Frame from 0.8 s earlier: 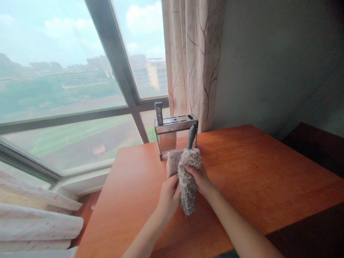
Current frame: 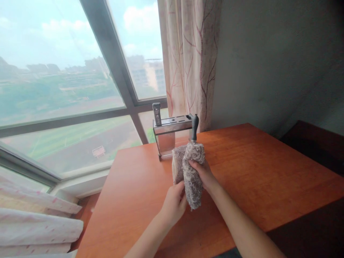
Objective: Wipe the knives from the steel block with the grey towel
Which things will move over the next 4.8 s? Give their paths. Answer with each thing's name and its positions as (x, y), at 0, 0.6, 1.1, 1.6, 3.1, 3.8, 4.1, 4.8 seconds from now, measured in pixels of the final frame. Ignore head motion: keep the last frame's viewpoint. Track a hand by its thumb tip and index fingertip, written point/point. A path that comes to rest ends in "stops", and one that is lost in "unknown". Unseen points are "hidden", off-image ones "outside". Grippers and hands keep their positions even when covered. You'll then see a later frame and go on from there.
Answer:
slim black-handled knife: (195, 133) (194, 134) (190, 132) (182, 112) hidden (175, 109) stops
fluffy grey towel: (189, 173) (193, 174) (191, 175) (187, 177) (178, 193) (177, 204) (178, 203) (204, 216)
left hand: (189, 192)/(192, 196) (180, 156)/(182, 155) (196, 137)/(195, 139) (188, 107)/(186, 111) unknown
right hand: (190, 160)/(190, 158) (194, 158)/(190, 154) (191, 160)/(188, 155) (187, 162)/(184, 160) (174, 188)/(171, 177) (172, 207)/(165, 190) (173, 203)/(167, 188) (198, 206)/(199, 198)

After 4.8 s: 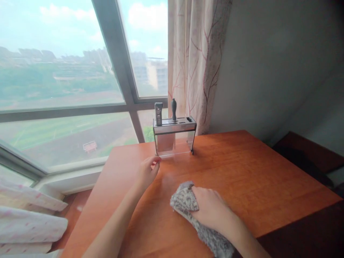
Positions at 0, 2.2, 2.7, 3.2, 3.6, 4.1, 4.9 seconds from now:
fluffy grey towel: (198, 220) (210, 170) (208, 171) (209, 173) (209, 173) (205, 173) (205, 173)
left hand: (159, 163)/(162, 161) (197, 173)/(197, 158) (204, 181)/(205, 167) (207, 187)/(209, 173) (208, 188)/(210, 173) (208, 188)/(210, 173) (163, 151)/(159, 137)
right hand: (192, 209)/(193, 201) (219, 163)/(216, 159) (215, 165)/(217, 165) (214, 162)/(216, 164) (220, 165)/(216, 162) (208, 167)/(206, 159) (191, 137)/(193, 131)

